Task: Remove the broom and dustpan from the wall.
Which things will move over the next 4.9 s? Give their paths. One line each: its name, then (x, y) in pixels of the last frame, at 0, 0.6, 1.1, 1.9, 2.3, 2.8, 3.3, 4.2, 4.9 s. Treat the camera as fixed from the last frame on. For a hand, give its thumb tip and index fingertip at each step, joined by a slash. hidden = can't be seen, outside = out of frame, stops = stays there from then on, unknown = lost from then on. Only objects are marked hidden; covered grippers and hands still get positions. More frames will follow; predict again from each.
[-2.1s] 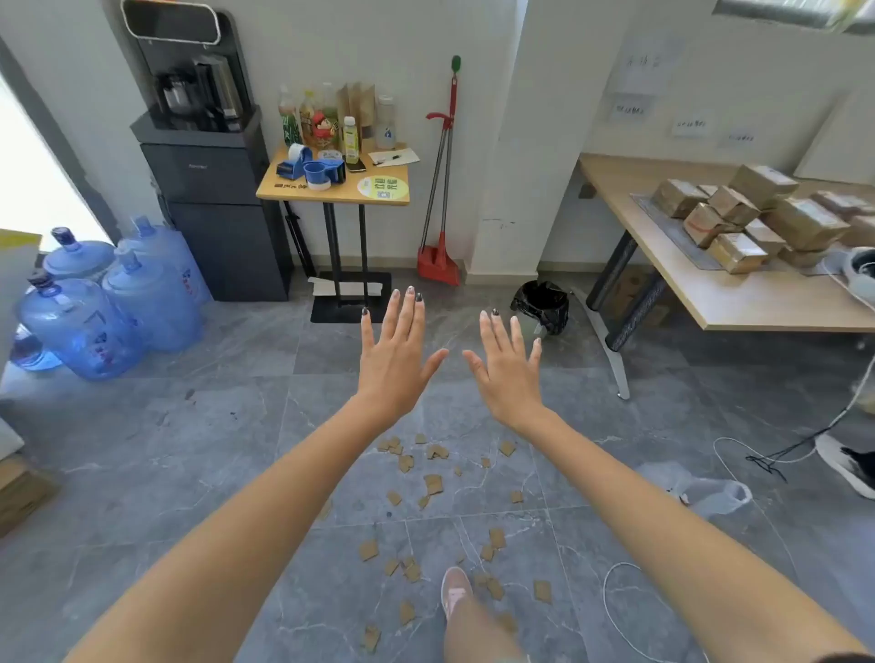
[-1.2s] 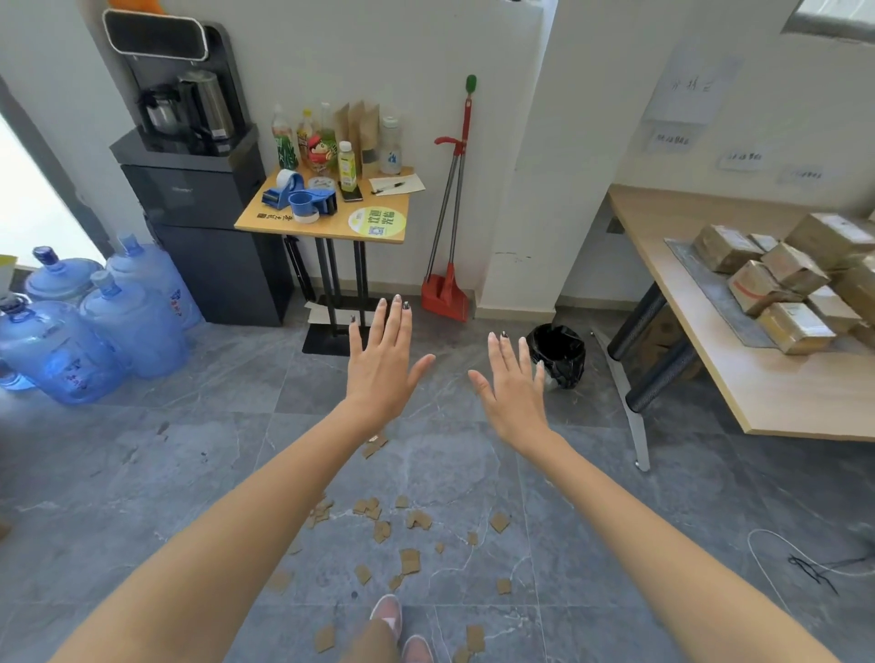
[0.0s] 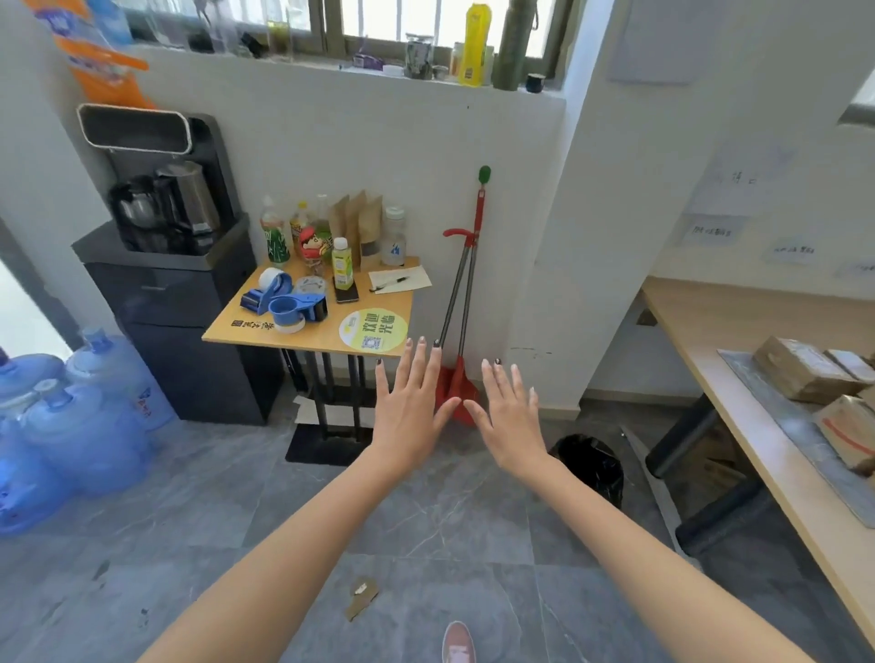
red broom with metal handle: (466, 308) (466, 308) (466, 308) (466, 308) (466, 308) (466, 310) (468, 308) (466, 330) (481, 366)
red long-handled dustpan: (451, 390) (451, 390) (451, 390) (451, 390) (451, 390) (444, 384) (446, 386) (446, 385) (460, 433)
left hand: (457, 394)/(433, 343) (501, 270)/(480, 238) (485, 230)/(470, 206) (481, 212)/(465, 197) (475, 217)/(465, 207) (464, 242)/(462, 237) (471, 235)/(463, 236) (487, 251)/(475, 254) (493, 280)/(480, 283)
right hand: (469, 397)/(487, 360) (520, 268)/(532, 243) (503, 222)/(516, 205) (490, 197)/(498, 191) (485, 205)/(487, 211) (476, 209)/(478, 214) (478, 209)/(482, 204) (501, 239)/(489, 238) (487, 260)/(495, 255)

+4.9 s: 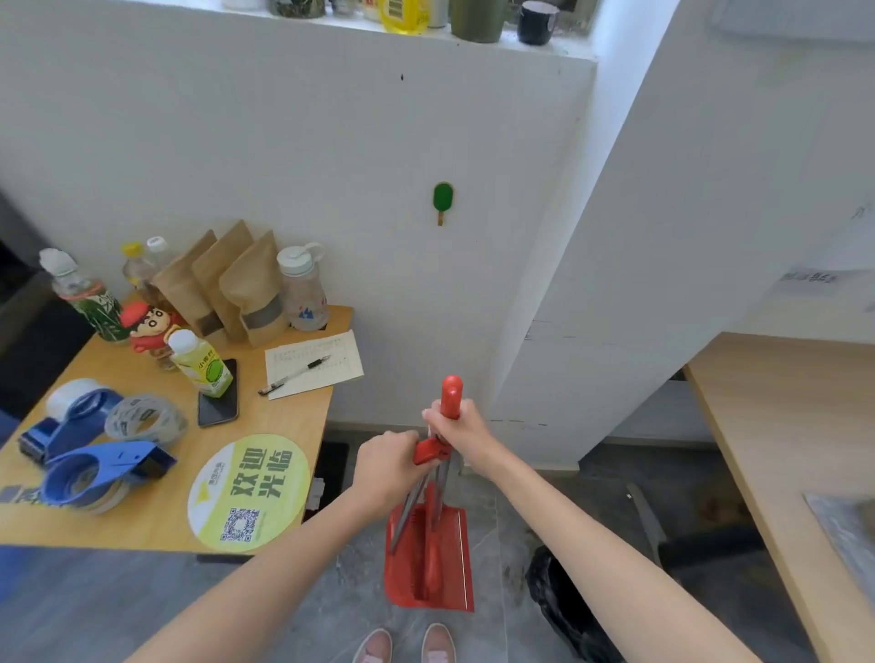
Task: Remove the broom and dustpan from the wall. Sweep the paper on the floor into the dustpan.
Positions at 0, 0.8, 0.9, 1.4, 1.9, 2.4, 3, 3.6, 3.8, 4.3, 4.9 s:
red broom with metal handle: (440, 495) (459, 506) (453, 511) (429, 556) (442, 578) (470, 653) outside outside outside outside outside
red long-handled dustpan: (417, 554) (413, 552) (413, 555) (399, 564) (390, 574) (387, 619) outside outside outside outside outside
left hand: (439, 456)/(416, 455) (422, 475)/(394, 478) (417, 474)/(391, 482) (398, 515)/(374, 524) (364, 576)/(339, 593) outside outside outside outside outside outside
right hand: (430, 417)/(440, 427) (447, 439)/(461, 457) (439, 437)/(468, 459) (403, 556)/(418, 575) (452, 650)/(455, 661) outside outside outside outside outside outside

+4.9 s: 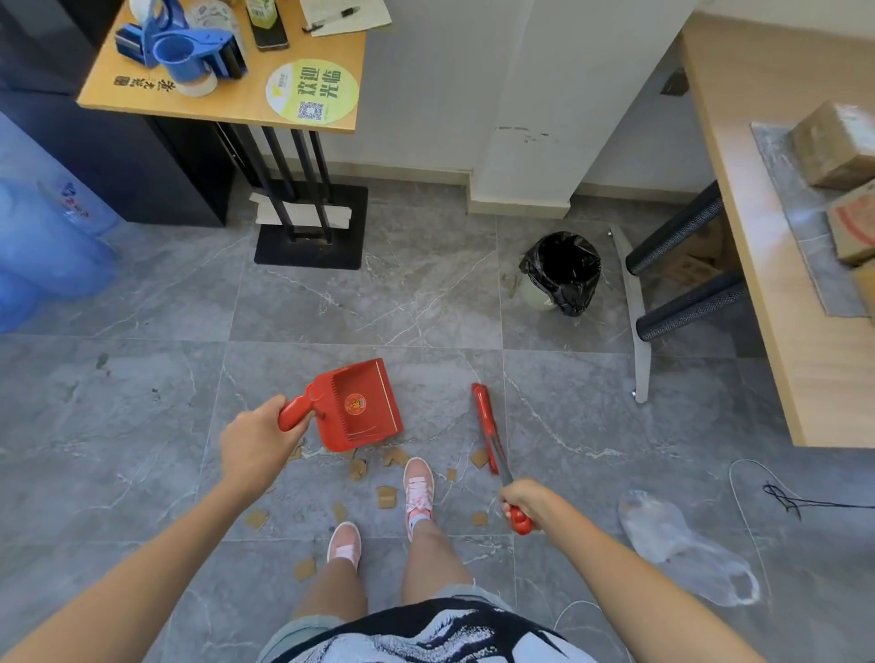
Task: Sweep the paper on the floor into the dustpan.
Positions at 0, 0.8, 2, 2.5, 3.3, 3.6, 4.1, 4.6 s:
red broom with metal handle: (495, 444) (356, 552) (342, 539) (399, 585) (488, 659) outside outside outside
red long-handled dustpan: (351, 405) (184, 509) (115, 532) (167, 552) (237, 574) (199, 590) (51, 651) outside
pile of brown paper scraps: (372, 472) (345, 490) (335, 511) (349, 534) (349, 534) (349, 534) (343, 522) (357, 518)
left hand: (309, 414)/(284, 432) (104, 525)/(56, 569) (29, 553)/outside (51, 572)/(15, 614) (129, 597)/(87, 644) (75, 614)/(43, 648) outside outside
right hand: (518, 507)/(507, 512) (412, 615)/(405, 616) (410, 627)/(402, 619) outside outside outside outside outside

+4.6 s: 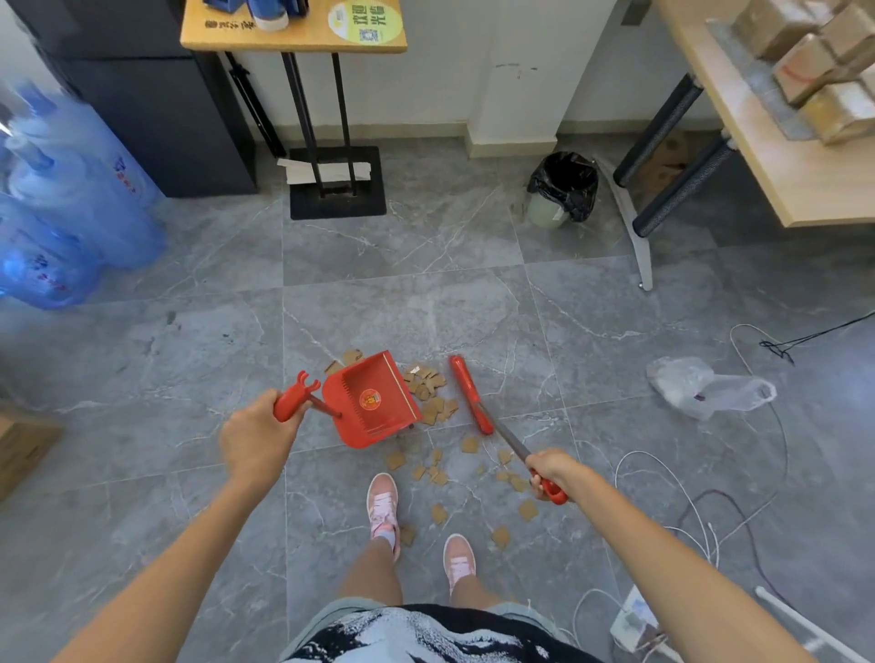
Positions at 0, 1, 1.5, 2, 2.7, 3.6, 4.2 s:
red broom with metal handle: (495, 421) (600, 570) (496, 528) (554, 572) (485, 602) (475, 467) (403, 376)
red long-handled dustpan: (366, 399) (434, 528) (377, 551) (328, 552) (307, 573) (264, 560) (257, 467)
pile of brown paper scraps: (429, 403) (429, 403) (449, 492) (424, 500) (424, 500) (410, 482) (403, 435)
left hand: (306, 401)/(282, 420) (370, 530)/(343, 557) (301, 563)/(272, 596) (256, 556)/(226, 588) (229, 570)/(201, 601) (179, 567)/(157, 602) (183, 463)/(166, 490)
right hand: (534, 466)/(532, 468) (620, 616)/(622, 623) (528, 571)/(532, 579) (594, 642)/(593, 645) (502, 636)/(502, 642) (509, 509)/(507, 516) (439, 411)/(437, 415)

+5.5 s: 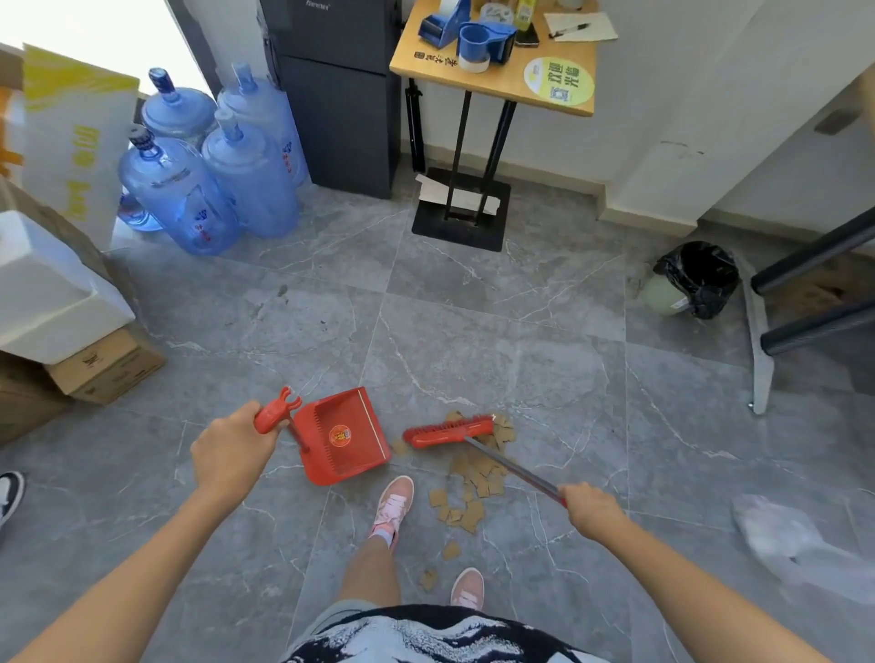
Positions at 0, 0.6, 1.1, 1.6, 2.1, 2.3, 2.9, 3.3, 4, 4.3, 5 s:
red broom with metal handle: (489, 452) (565, 485) (569, 446) (529, 483) (541, 528) (563, 537) (513, 575) (395, 583) (370, 550) (429, 560) (519, 529)
red long-handled dustpan: (336, 436) (398, 502) (404, 440) (406, 428) (417, 479) (408, 495) (314, 549) (195, 547) (165, 538) (241, 554) (360, 530)
pile of brown paper scraps: (472, 472) (489, 479) (489, 479) (477, 475) (470, 500) (464, 509) (464, 509) (452, 532) (400, 556) (431, 562) (493, 566)
left hand: (287, 418)/(261, 439) (334, 481)/(307, 506) (347, 424)/(322, 441) (359, 418)/(335, 430) (353, 468)/(331, 483) (333, 496)/(307, 515) (199, 563)/(167, 590) (74, 562)/(39, 597) (76, 572)/(33, 605) (150, 564)/(120, 589) (294, 530)/(269, 550)
right hand: (580, 502)/(566, 497) (652, 574)/(644, 575) (599, 503)/(592, 503) (555, 568)/(550, 563) (576, 615)/(568, 611) (606, 629)/(593, 623) (565, 659)/(550, 661) (440, 646)/(436, 649) (426, 575)/(430, 582) (481, 595)/(486, 603) (582, 583)/(589, 590)

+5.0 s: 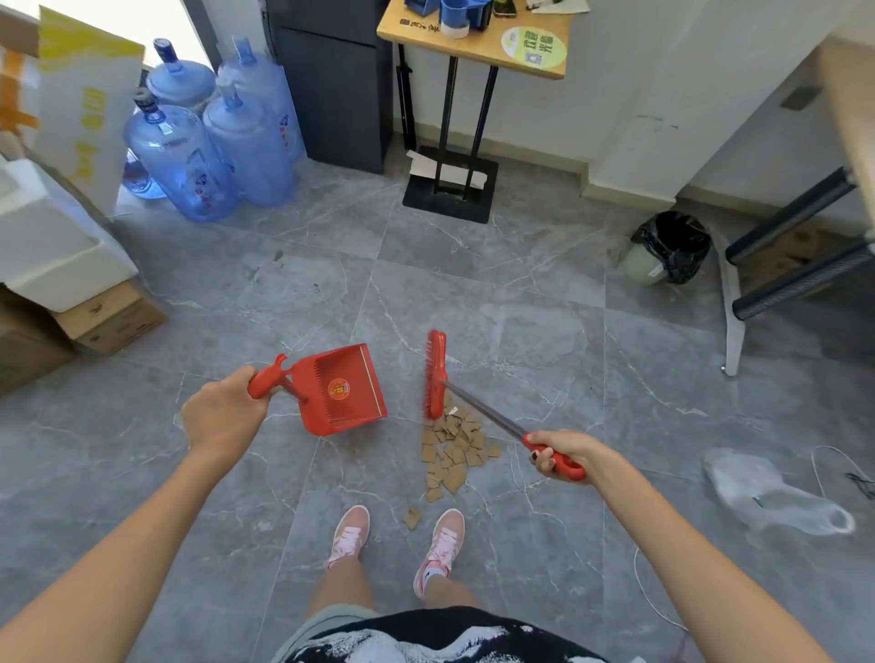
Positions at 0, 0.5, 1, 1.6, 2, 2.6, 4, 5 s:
red broom with metal handle: (476, 402) (481, 397) (462, 482) (441, 595) outside (436, 622) (458, 525) (550, 507)
red long-handled dustpan: (335, 390) (348, 407) (312, 438) (282, 484) (279, 565) (279, 555) (287, 490) (401, 427)
pile of brown paper scraps: (455, 448) (455, 448) (424, 475) (451, 462) stops
left hand: (277, 382)/(256, 396) (287, 414)/(257, 431) (254, 428)/(223, 444) (229, 468)/(195, 482) (223, 544)/(183, 566) (198, 534)/(155, 557) (247, 459)/(216, 466) (364, 425)/(341, 427)
right hand: (529, 444)/(533, 446) (517, 437)/(517, 435) (511, 563)/(512, 566) outside outside outside (523, 601)/(524, 599) (573, 568)/(572, 561)

